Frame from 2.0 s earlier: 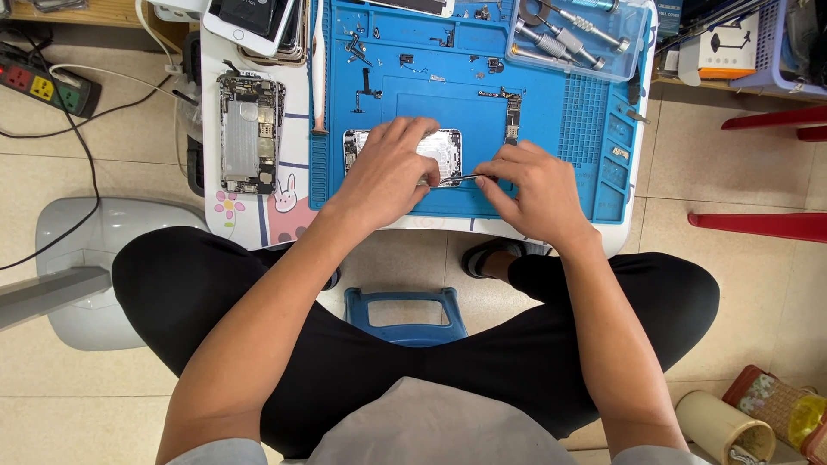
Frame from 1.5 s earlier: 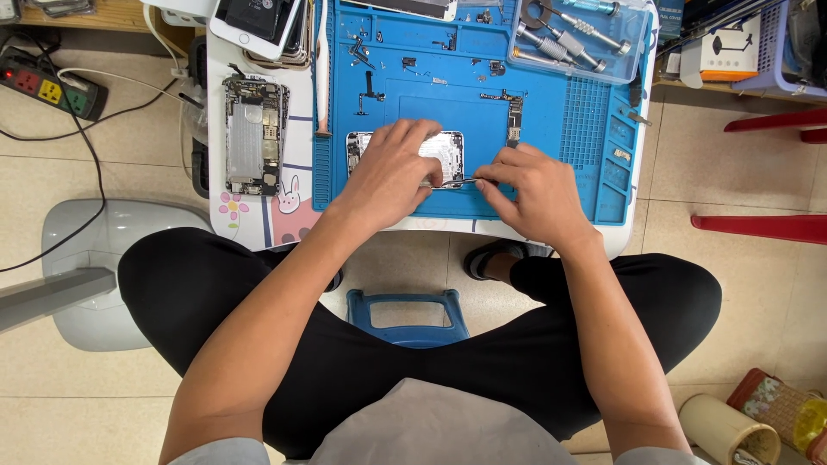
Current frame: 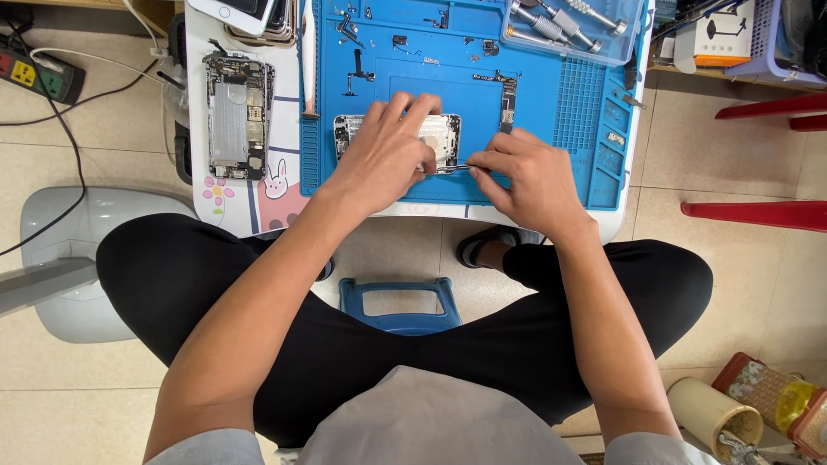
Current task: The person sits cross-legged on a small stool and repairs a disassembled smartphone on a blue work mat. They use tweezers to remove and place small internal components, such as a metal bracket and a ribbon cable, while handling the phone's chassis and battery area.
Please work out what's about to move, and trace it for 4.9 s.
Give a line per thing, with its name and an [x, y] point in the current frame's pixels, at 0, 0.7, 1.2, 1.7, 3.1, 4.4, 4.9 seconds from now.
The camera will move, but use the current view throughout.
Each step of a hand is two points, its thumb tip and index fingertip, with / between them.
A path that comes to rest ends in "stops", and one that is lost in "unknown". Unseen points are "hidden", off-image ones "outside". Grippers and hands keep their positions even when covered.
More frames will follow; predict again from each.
silver phone chassis: [398, 143] [396, 142] [396, 145] [397, 142] [429, 133] [435, 131] [440, 130]
curved metal tweezers: [465, 167] [508, 134] [515, 121] [481, 149] [512, 139] [517, 154] [523, 151]
left hand: [416, 176]/[425, 172] [418, 175]/[423, 174] [409, 176]/[429, 162] [420, 174]/[427, 169] [455, 159]/[460, 141] [466, 159]/[471, 146] [475, 162]/[476, 152]
right hand: [474, 163]/[471, 167] [512, 135]/[505, 136] [522, 125]/[507, 130] [465, 151]/[467, 158] [479, 137]/[471, 142] [465, 151]/[466, 148] [468, 156]/[473, 150]

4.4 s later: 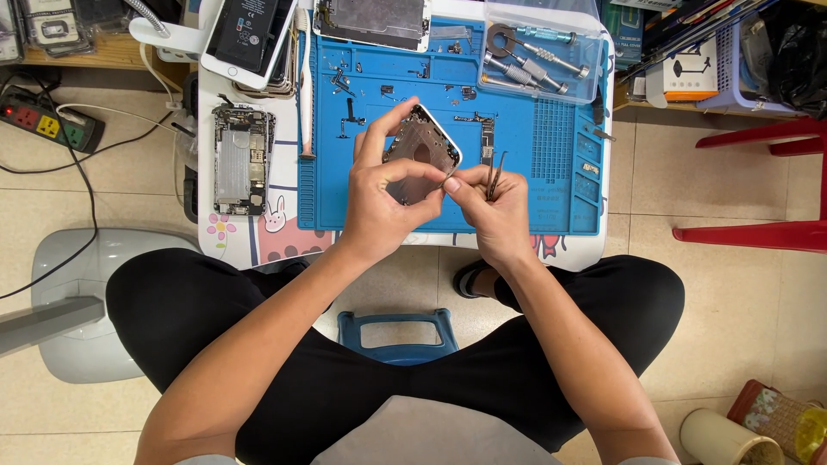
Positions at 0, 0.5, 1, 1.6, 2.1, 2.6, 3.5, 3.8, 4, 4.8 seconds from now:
silver phone chassis: [413, 165] [417, 165] [420, 166] [423, 166] [424, 167] [430, 168] [430, 171] [432, 173] [433, 176] [426, 174]
curved metal tweezers: [492, 185] [498, 182] [497, 179] [499, 178] [499, 180] [502, 178] [501, 184] [502, 184] [501, 183] [556, 163]
left hand: [443, 189]/[446, 178] [451, 192]/[450, 182] [449, 194]/[450, 183] [454, 194]/[452, 182] [454, 196]/[451, 181] [456, 196]/[449, 180] [458, 198]/[451, 186] [459, 198]/[453, 186] [460, 200]/[451, 185] [446, 190]/[438, 177]
right hand: [445, 183]/[446, 181] [448, 188]/[452, 182] [443, 193]/[451, 186] [447, 194]/[453, 185] [445, 193]/[453, 187] [456, 190]/[454, 184] [446, 194]/[454, 186] [449, 191]/[456, 188] [453, 187]/[454, 191] [503, 162]/[504, 158]

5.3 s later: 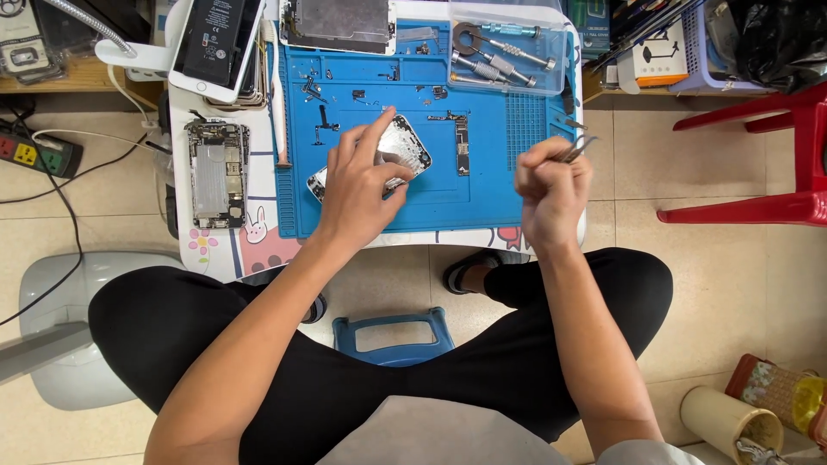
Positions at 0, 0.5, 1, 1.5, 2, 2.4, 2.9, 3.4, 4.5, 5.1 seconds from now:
curved metal tweezers: [571, 152] [536, 157] [525, 168] [522, 167] [521, 167] [521, 169] [521, 170] [519, 170] [525, 182] [525, 182]
black ribbon cable: [324, 121] [324, 121] [324, 121] [324, 121] [324, 121] [324, 121] [324, 121] [377, 136] [414, 166] [414, 168]
left hand: [401, 186]/[408, 179] [396, 178]/[398, 181] [393, 187]/[401, 184] [398, 198]/[406, 194] [400, 195]/[408, 200] [377, 168]/[379, 166] [316, 144]/[311, 140] [369, 155]/[366, 160] [409, 189]/[405, 191] [408, 188]/[404, 190]
right hand: [534, 160]/[522, 163] [539, 150]/[533, 161] [530, 172]/[534, 174] [528, 175]/[531, 173] [524, 172]/[529, 174] [523, 175]/[529, 175] [522, 176]/[528, 177] [528, 181]/[530, 175] [442, 185]/[435, 179] [432, 187]/[427, 182]

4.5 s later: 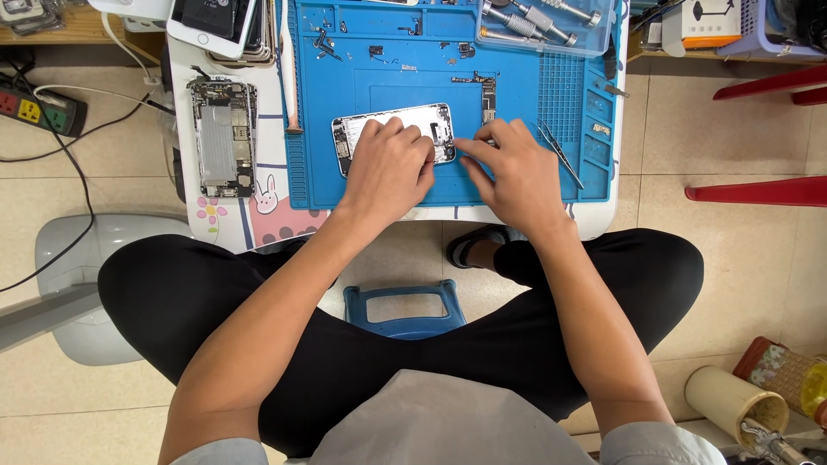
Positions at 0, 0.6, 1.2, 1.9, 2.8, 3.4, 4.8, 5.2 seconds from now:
left hand: [429, 159]/[425, 161] [429, 158]/[424, 159] [428, 160]/[423, 162] [427, 162]/[419, 163] [424, 162]/[419, 165] [421, 164]/[420, 165] [420, 166]/[430, 144] [419, 165]/[432, 150]
right hand: [466, 155]/[460, 149] [456, 158]/[450, 151] [450, 160]/[451, 150] [439, 161]/[442, 161] [447, 148]/[443, 152] [437, 162]/[440, 160] stops

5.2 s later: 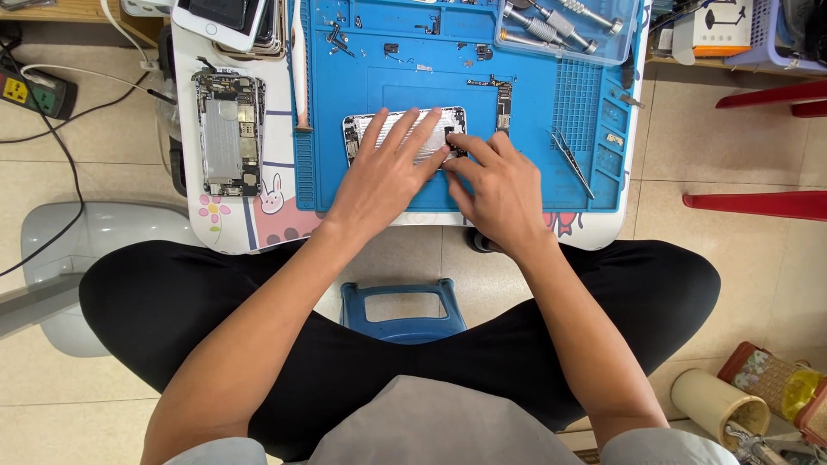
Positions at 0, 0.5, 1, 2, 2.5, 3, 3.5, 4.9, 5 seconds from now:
silver phone chassis: [404, 138] [406, 139] [406, 140] [405, 140] [406, 141] [405, 139] [406, 138] [416, 152] [416, 161]
left hand: [430, 170]/[444, 155] [431, 168]/[441, 159] [431, 174]/[444, 163] [432, 176]/[441, 159] [427, 182]/[442, 161] [429, 169]/[449, 156] [435, 164]/[442, 158] [423, 152]/[437, 138] [428, 164]/[437, 145]
right hand: [455, 169]/[451, 170] [452, 171]/[449, 173] [449, 176]/[452, 175] [445, 172]/[452, 171] [448, 174]/[456, 176] [450, 171]/[456, 171] [449, 166]/[451, 166] [466, 189]/[454, 180] [463, 191]/[456, 185]

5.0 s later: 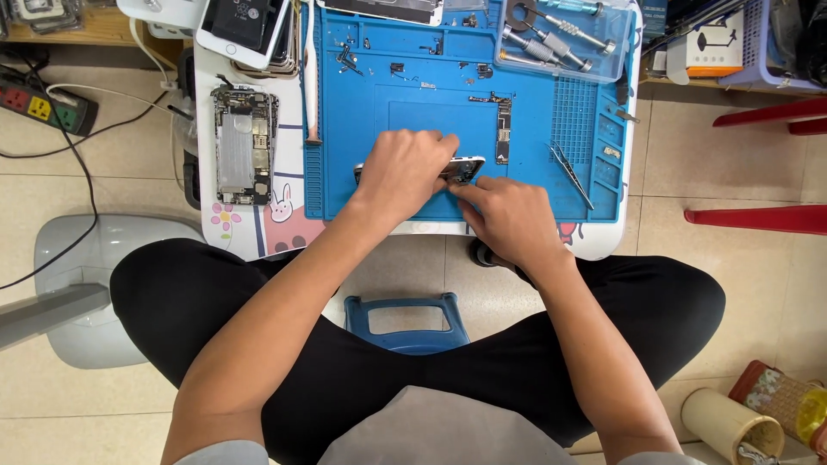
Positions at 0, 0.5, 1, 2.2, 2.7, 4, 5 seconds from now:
silver phone chassis: [420, 173] [417, 167] [418, 169] [417, 167] [408, 152] stops
curved metal tweezers: [570, 174] [570, 174] [570, 174] [570, 174] [569, 164] [654, 123] [610, 117]
left hand: [431, 177]/[440, 158] [433, 173]/[428, 164] [433, 178]/[436, 159] [436, 179]/[440, 165] [428, 157]/[430, 151] [427, 147]/[421, 143] [421, 156]/[428, 141]
right hand: [465, 201]/[458, 196] [465, 196]/[454, 190] [473, 194]/[462, 191] [466, 194]/[460, 189] [574, 167]/[583, 158] [636, 106]/[627, 93] [594, 109]/[594, 103]

